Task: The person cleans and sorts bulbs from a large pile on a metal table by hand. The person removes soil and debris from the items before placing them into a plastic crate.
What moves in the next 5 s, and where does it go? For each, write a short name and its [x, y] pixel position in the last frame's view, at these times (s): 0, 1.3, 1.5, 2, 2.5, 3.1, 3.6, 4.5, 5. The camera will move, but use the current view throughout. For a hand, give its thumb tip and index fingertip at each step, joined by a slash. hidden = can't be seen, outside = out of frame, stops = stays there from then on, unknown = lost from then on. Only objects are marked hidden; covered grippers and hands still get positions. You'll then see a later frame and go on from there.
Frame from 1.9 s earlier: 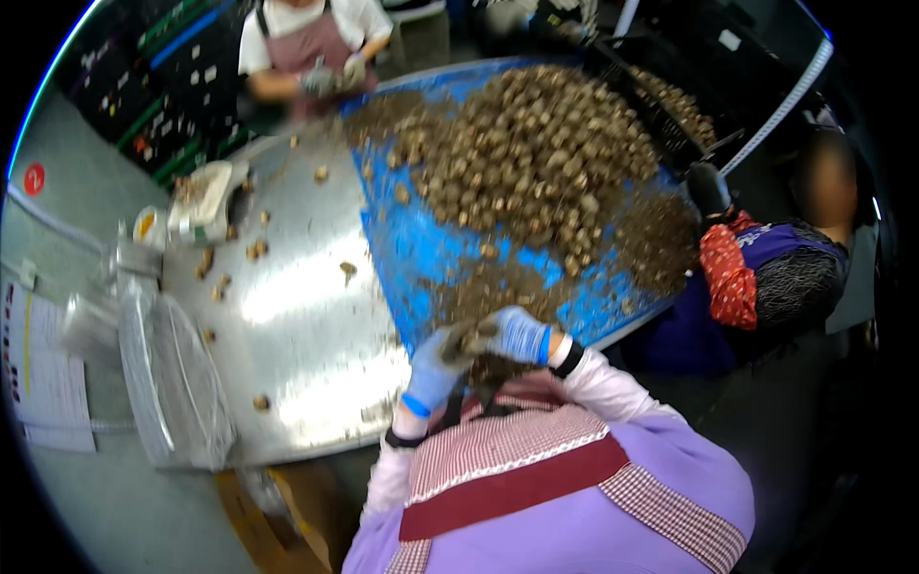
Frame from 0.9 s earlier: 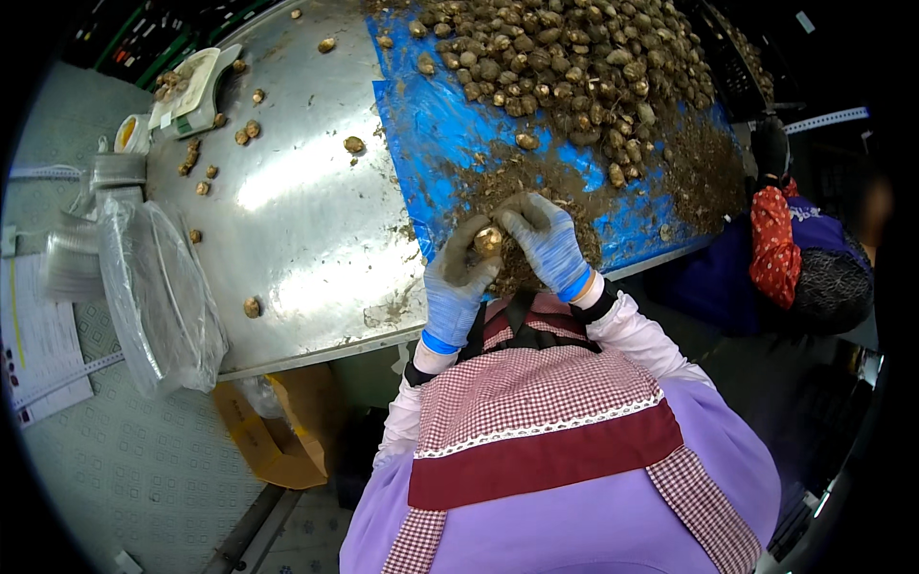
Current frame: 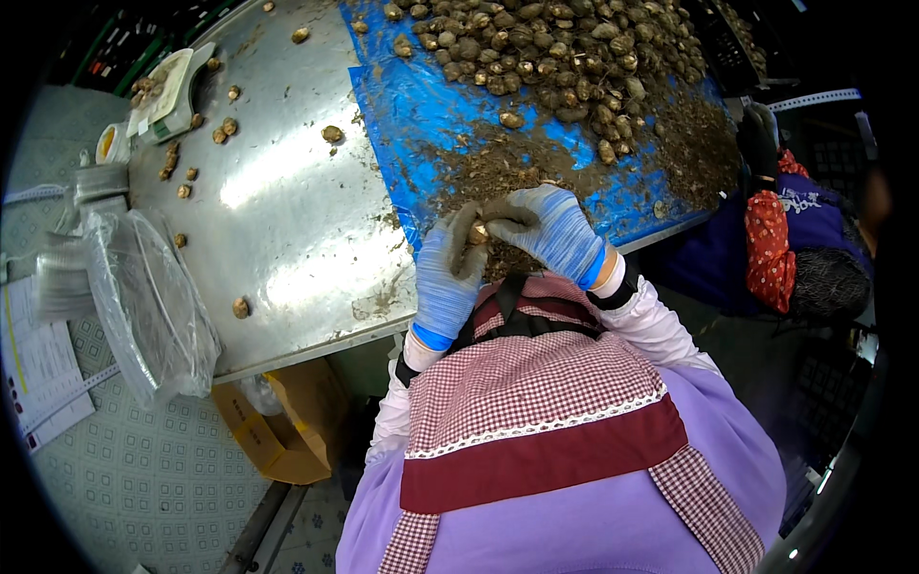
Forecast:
small brown taro bulb with pale tip: [478, 232] [473, 216] [474, 218] [473, 215] [478, 216] [478, 215] [482, 218] [481, 212] [475, 209]
left hand: [485, 251]/[472, 207] [488, 226]/[466, 195] [490, 231]/[467, 195] [486, 233]/[467, 193] [485, 237]/[464, 186] [492, 232]/[472, 187] [495, 235]/[481, 190] [496, 226]/[470, 183] [489, 222]/[465, 183]
right hand: [492, 225]/[495, 216] [506, 188]/[504, 187] [482, 203]/[488, 202] [487, 216]/[485, 194] [496, 201]/[492, 190] [496, 200]/[498, 200] [505, 196]/[512, 189] [491, 196]/[495, 186] [492, 210]/[491, 198]

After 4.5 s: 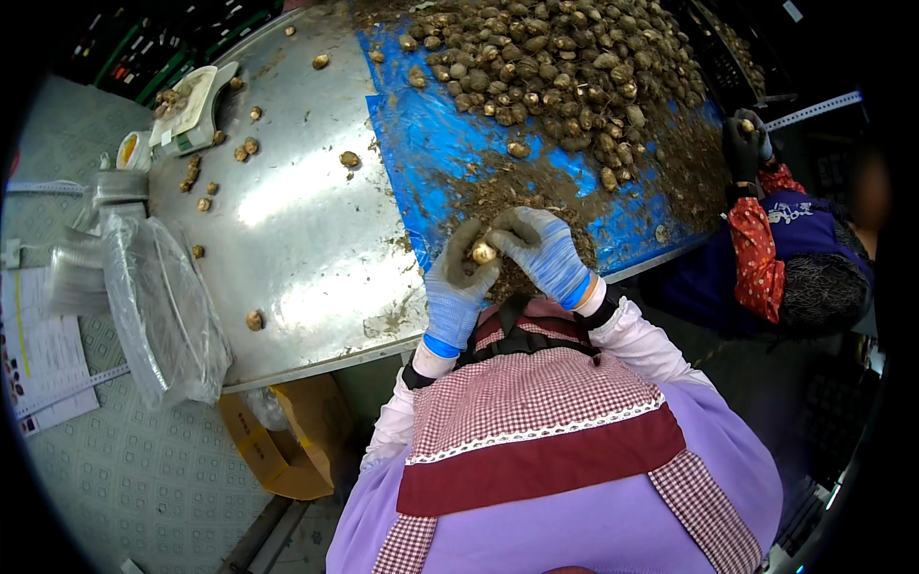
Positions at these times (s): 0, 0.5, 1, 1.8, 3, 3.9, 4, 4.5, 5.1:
small brown taro bulb with pale tip: [484, 251] [479, 248] [478, 245] [503, 268] [453, 249] [447, 227] [454, 222] [451, 224] [303, 192]
left hand: [497, 264]/[474, 225] [491, 260]/[470, 224] [495, 261]/[472, 223] [515, 277]/[513, 246] [472, 257]/[435, 215] [454, 245]/[435, 207] [455, 247]/[439, 205] [462, 234]/[447, 199] [413, 175]/[406, 161]
right hand: [493, 237]/[497, 227] [494, 250]/[494, 239] [497, 240]/[497, 235] [486, 215]/[467, 252] [477, 208]/[462, 239] [471, 205]/[458, 218] [447, 225]/[450, 226] [472, 199]/[469, 208] [503, 155]/[510, 153]

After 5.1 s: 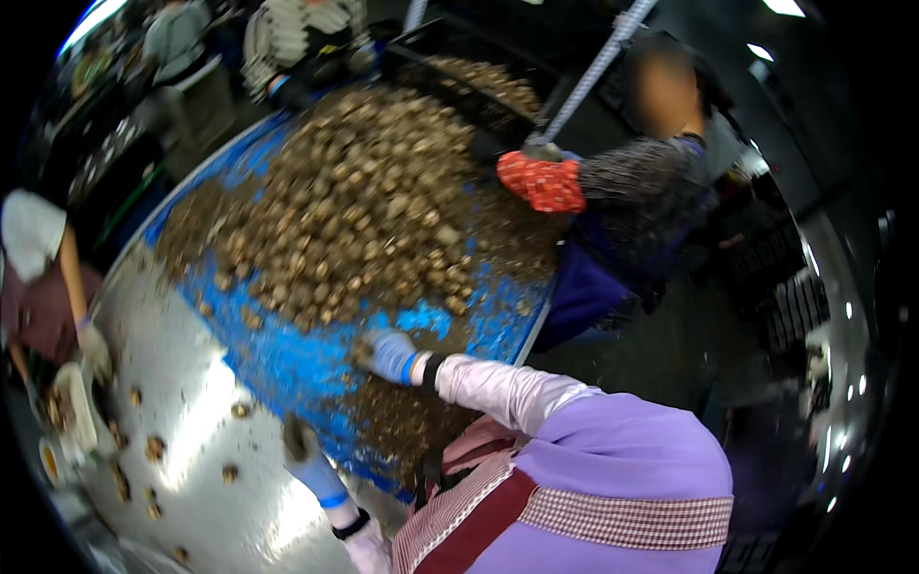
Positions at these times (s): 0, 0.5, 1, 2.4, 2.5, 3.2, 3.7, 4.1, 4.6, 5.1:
oval brown taro bulb: [359, 350] [360, 425] [377, 451] [395, 472] [393, 472] [386, 452] [376, 435] [386, 424] [408, 408] [407, 414]
left hand: [306, 428]/[291, 417] [383, 438]/[369, 419] [350, 458]/[361, 427] [389, 472]/[393, 460] [392, 472]/[392, 462] [385, 451]/[384, 448] [379, 446]/[362, 429] [388, 436]/[368, 421] [414, 415]/[390, 397] [412, 417]/[400, 402]
right hand: [360, 356]/[364, 348] [368, 437]/[352, 426] [379, 463]/[358, 443] [387, 452]/[372, 458] [384, 453]/[369, 460] [398, 445]/[388, 437] [409, 430]/[404, 424] [390, 422]/[386, 412] [414, 405]/[409, 398] [415, 407]/[409, 400]

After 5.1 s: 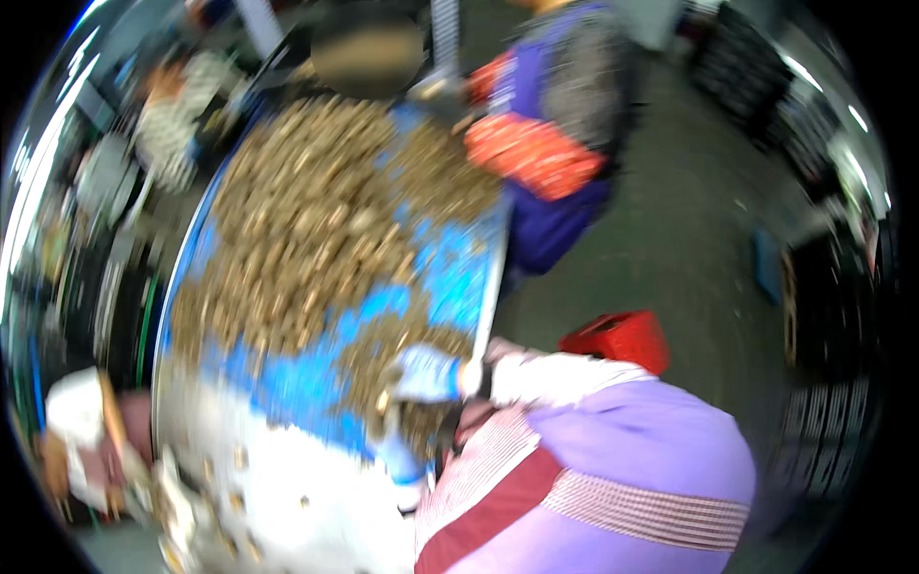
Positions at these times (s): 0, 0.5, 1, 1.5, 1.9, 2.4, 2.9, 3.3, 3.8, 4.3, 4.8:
oval brown taro bulb: [385, 402] [367, 424] [369, 413] [379, 414] [377, 392] [387, 423] [384, 449] [381, 453] [384, 438] [388, 431] [398, 424]
left hand: [394, 402]/[384, 389] [380, 422]/[356, 415] [371, 416]/[359, 409] [378, 421]/[371, 415] [369, 403]/[367, 392] [388, 424]/[379, 418] [379, 454]/[384, 442] [378, 456]/[381, 446] [388, 443]/[391, 433] [386, 445]/[377, 427] [398, 438]/[392, 423]
right hand: [394, 391]/[392, 385] [372, 412]/[367, 406] [376, 395]/[373, 398] [383, 403]/[378, 407] [387, 371]/[373, 381] [394, 419]/[376, 412] [389, 448]/[366, 444] [383, 456]/[360, 447] [386, 442]/[372, 429] [385, 423]/[368, 419] [410, 423]/[379, 419]

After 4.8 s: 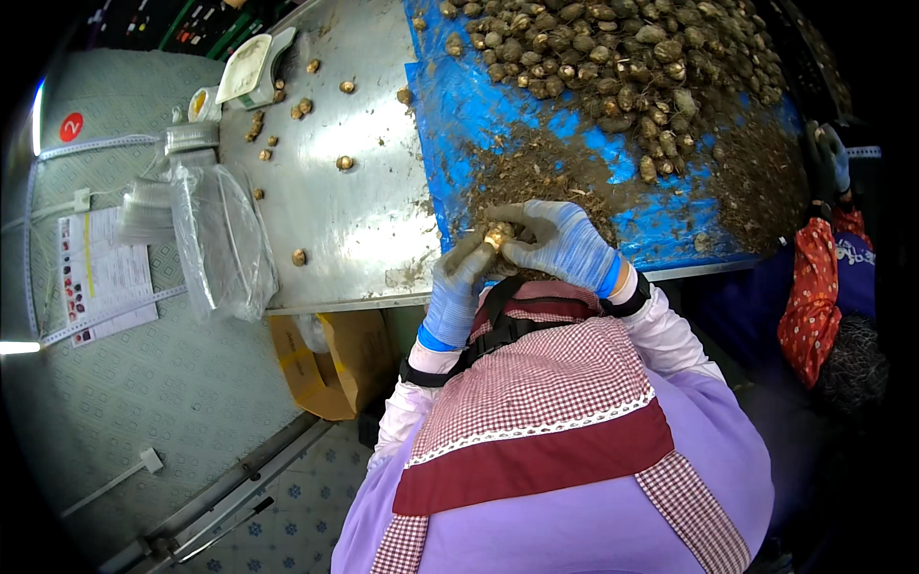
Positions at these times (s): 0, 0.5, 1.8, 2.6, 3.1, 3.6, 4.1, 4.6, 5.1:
oval brown taro bulb: [498, 237] [502, 244] [477, 213] [483, 186] [477, 184] [495, 203] [494, 219] [501, 214] [489, 203]
left hand: [484, 245]/[493, 226] [499, 254]/[502, 238] [485, 228]/[458, 186] [477, 191]/[462, 172] [484, 195]/[473, 173] [498, 213]/[485, 185] [503, 231]/[484, 198] [506, 227]/[491, 192] [498, 217]/[481, 181]
right hand: [508, 253]/[493, 215] [517, 245]/[504, 230] [496, 208]/[491, 192] [519, 161]/[517, 138] [495, 191]/[492, 172] [519, 198]/[522, 188] [516, 220]/[517, 208] [525, 222]/[527, 208] [516, 203]/[514, 184]

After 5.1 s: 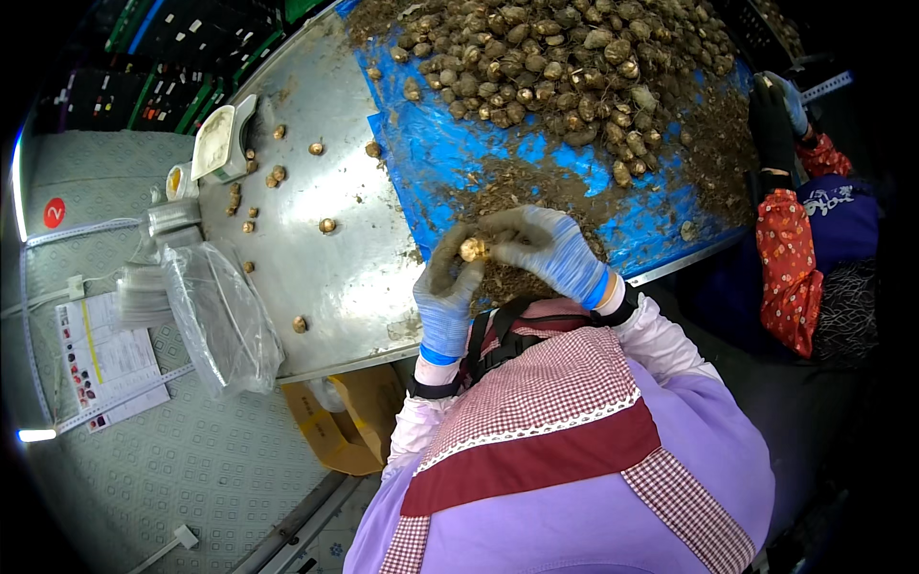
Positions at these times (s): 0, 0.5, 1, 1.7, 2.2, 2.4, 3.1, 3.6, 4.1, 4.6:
oval brown taro bulb: [474, 250] [479, 244] [483, 243] [478, 249] [480, 254] [476, 249] [474, 252] [483, 251] [448, 231] [490, 228]
left hand: [485, 262]/[462, 229] [484, 257]/[465, 223] [488, 254]/[466, 223] [489, 258]/[461, 231] [491, 264]/[466, 232] [479, 263]/[455, 227] [482, 262]/[450, 216] [481, 264]/[460, 216] [439, 245]/[430, 215] [484, 235]/[477, 210]
right hand: [500, 245]/[495, 226] [508, 223]/[506, 209] [497, 238]/[496, 229] [499, 239]/[500, 228] [502, 239]/[500, 234] [511, 229]/[505, 216] [490, 243]/[491, 231] [491, 238]/[491, 232] [511, 237]/[505, 213] [503, 214]/[484, 211]

